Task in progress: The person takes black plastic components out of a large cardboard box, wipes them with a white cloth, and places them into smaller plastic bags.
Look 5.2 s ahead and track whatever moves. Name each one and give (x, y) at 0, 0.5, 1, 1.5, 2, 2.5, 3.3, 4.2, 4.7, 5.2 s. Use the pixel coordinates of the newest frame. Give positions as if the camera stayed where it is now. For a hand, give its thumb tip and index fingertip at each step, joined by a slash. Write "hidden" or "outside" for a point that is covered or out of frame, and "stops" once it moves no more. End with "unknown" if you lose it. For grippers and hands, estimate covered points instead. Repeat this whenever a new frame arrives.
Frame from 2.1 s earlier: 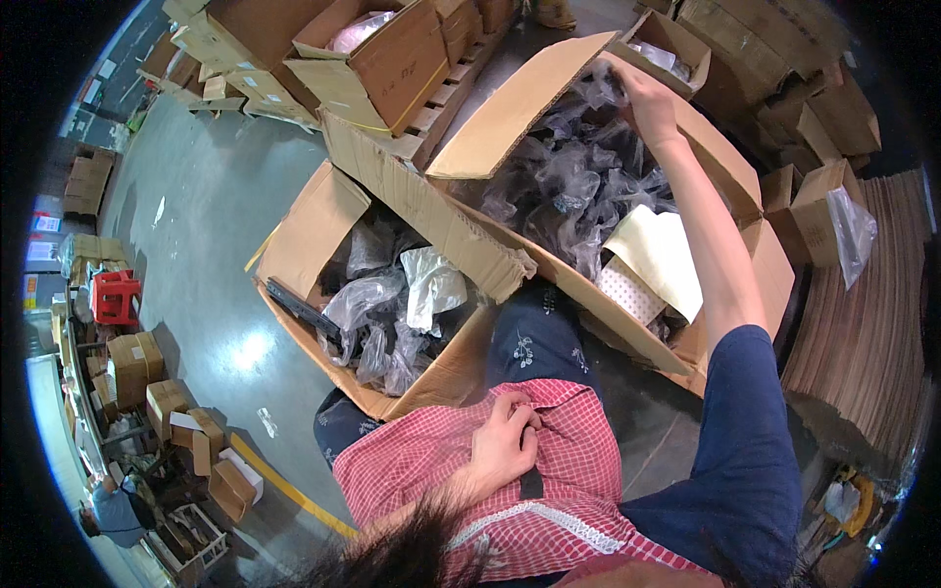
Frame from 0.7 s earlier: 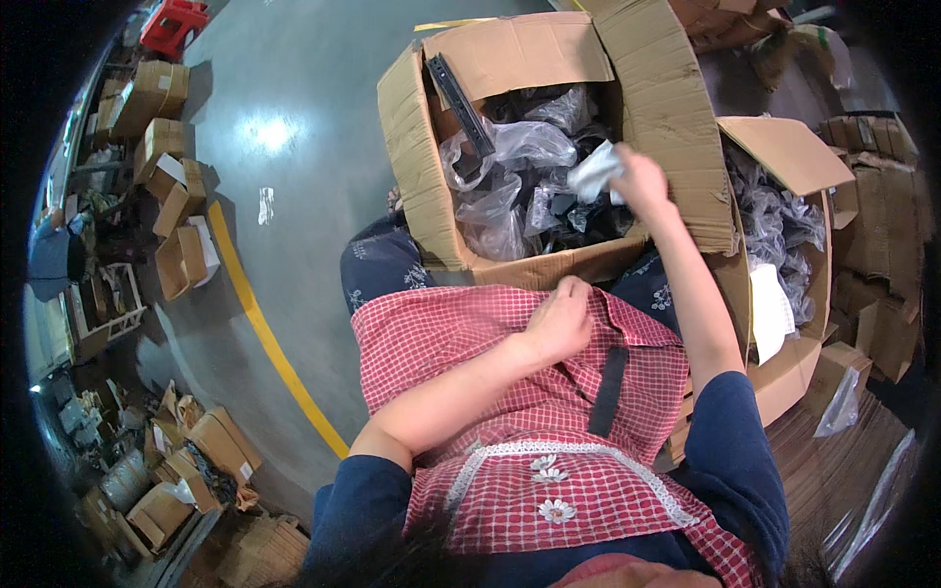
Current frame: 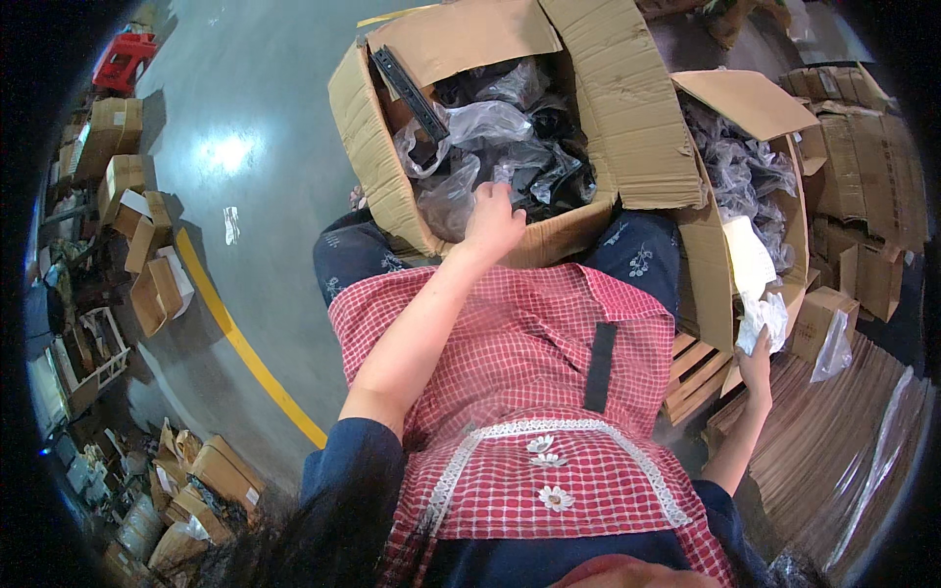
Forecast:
black plastic bracket: hidden hidden hidden (576, 157) (558, 170) (564, 159) (563, 156) (575, 169) (575, 169) (572, 146)
small clear plastic bag: (547, 173) (547, 173) (547, 173) (531, 168) (526, 174) (539, 166) (486, 144) (486, 218) (534, 205) (569, 196)
left hand: (518, 210)/(503, 183) (465, 148)/(446, 113) (452, 197)/(438, 173) (461, 192)/(461, 183) (484, 200)/(472, 186) (547, 191)/(532, 175) (500, 164)/(490, 155) (472, 217)/(478, 212) (446, 199)/(447, 191) (452, 200)/(454, 190)
right hand: (745, 351)/(772, 323) (645, 199)/(645, 173) (569, 168)/(578, 150) (610, 168)/(606, 163) (567, 183)/(557, 164) (561, 150)/(563, 159) (544, 183)/(541, 176) (504, 217)/(483, 182) (546, 203)/(559, 203) (571, 169)/(568, 164)

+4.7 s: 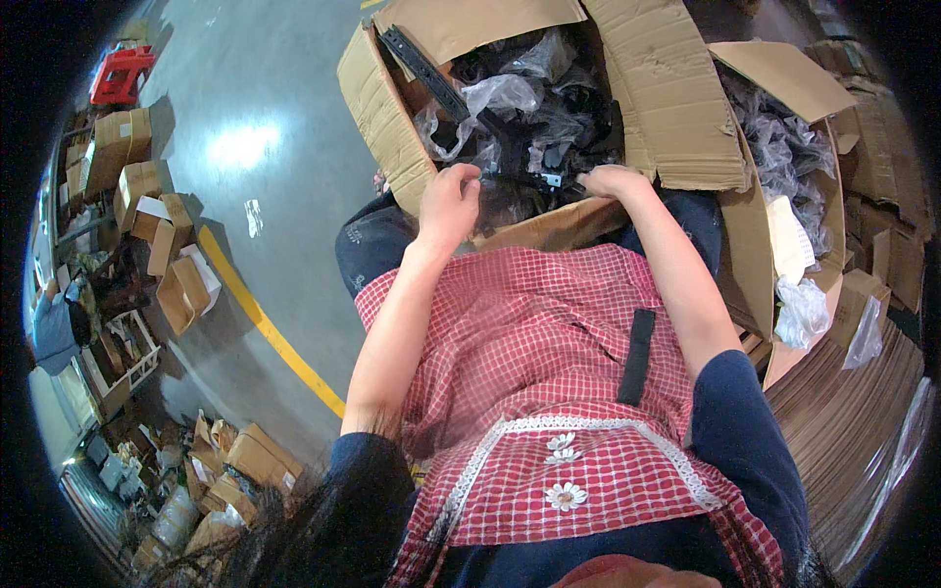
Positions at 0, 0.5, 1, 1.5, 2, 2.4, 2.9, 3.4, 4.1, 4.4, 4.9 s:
white cloth: (801, 313) (801, 313) (801, 313) (801, 313) (801, 313) (801, 313) (801, 313) (795, 308) (499, 189) (510, 184) (498, 226)
black plastic bracket: (607, 143) (604, 119) (513, 210) (381, 196) (405, 179) (410, 194) (454, 196) (438, 181) (446, 181) (450, 181) (456, 181)
small clear plastic bag: (565, 184) (603, 172) stops
left hand: (473, 180)/(473, 170) (479, 180)/(481, 169) (472, 156)/(549, 173) (362, 170)/(376, 163) (409, 155)/(439, 145) (371, 160)/(416, 132) (412, 154)/(437, 153) (393, 150)/(423, 139) (490, 166)/(523, 174) (508, 174)/(521, 174) (477, 167)/(492, 165)
right hand: (579, 179)/(593, 178) (603, 144)/(601, 138) (562, 246)/(553, 234) (533, 210)/(528, 199) (486, 232)/(437, 193) (487, 270)/(436, 218) (505, 231)/(466, 156) (805, 301)/(826, 299) (512, 240)/(504, 189) (524, 243)/(512, 207) (496, 242)/(493, 226)

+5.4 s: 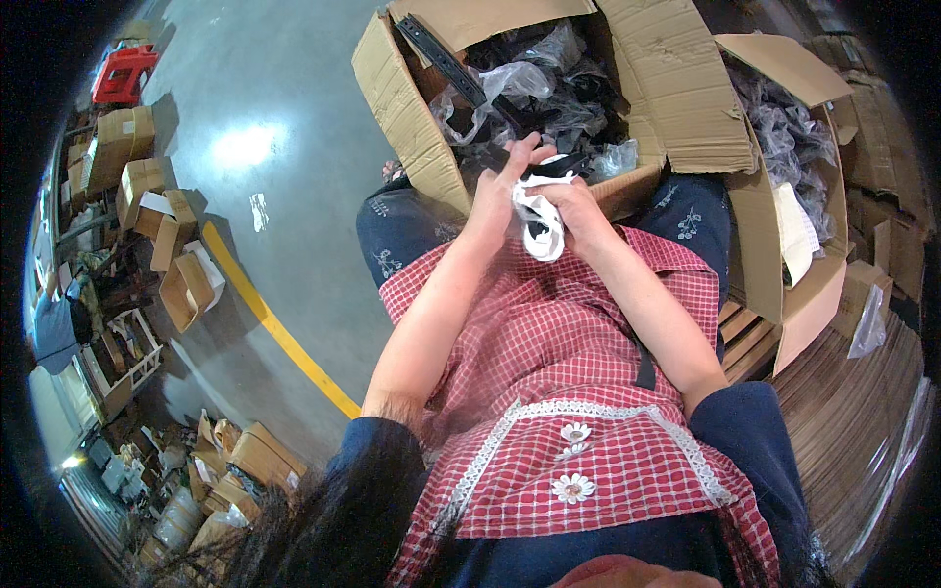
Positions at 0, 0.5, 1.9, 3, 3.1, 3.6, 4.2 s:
white cloth: (540, 215) (559, 192) (651, 162) stops
black plastic bracket: (545, 171) (553, 184) (448, 179) (480, 197) (481, 197) (481, 200) (471, 184)
black plastic bracket: (524, 136) (524, 136) (524, 136) hidden hidden hidden (552, 159)
left hand: (513, 141)/(538, 140) (520, 158)/(539, 189) (429, 167)/(435, 144) (430, 130)/(518, 149) (432, 128)/(518, 147) (491, 147)/(521, 145) (464, 132)/(502, 121)
right hand: (540, 186)/(532, 179) (547, 183)/(540, 171) (487, 207)/(503, 202) (545, 211)/(530, 199) (542, 213)/(528, 203) (526, 208)/(517, 200) (578, 153)/(574, 137)

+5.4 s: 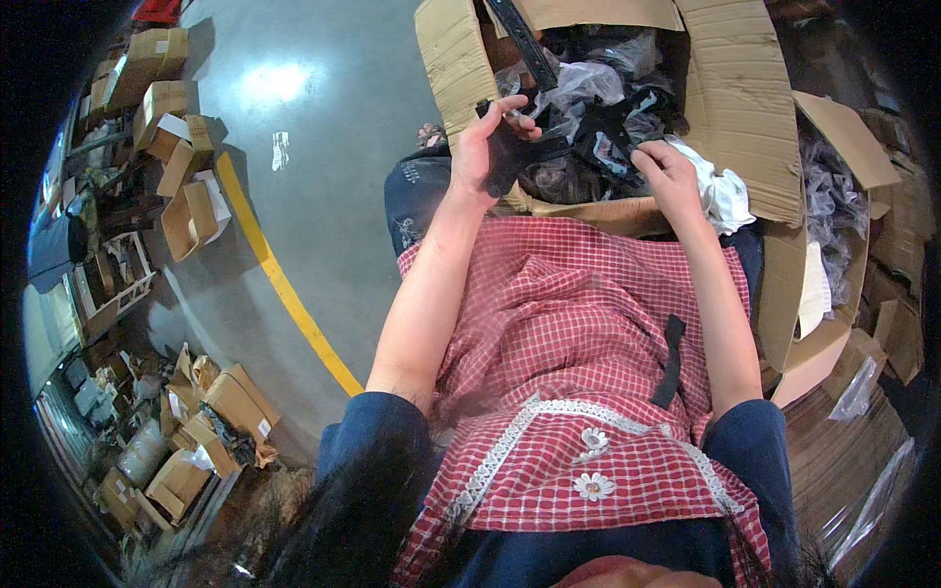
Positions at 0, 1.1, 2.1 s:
black plastic bracket: (510, 151) (526, 172) (516, 176)
black plastic bracket: (600, 147) (580, 163) (557, 164)
left hand: (494, 104)/(526, 101) (547, 113)/(562, 130) (504, 91)/(578, 129)
right hand: (635, 154)/(637, 155) (627, 149)/(620, 147) (605, 150)/(598, 153)

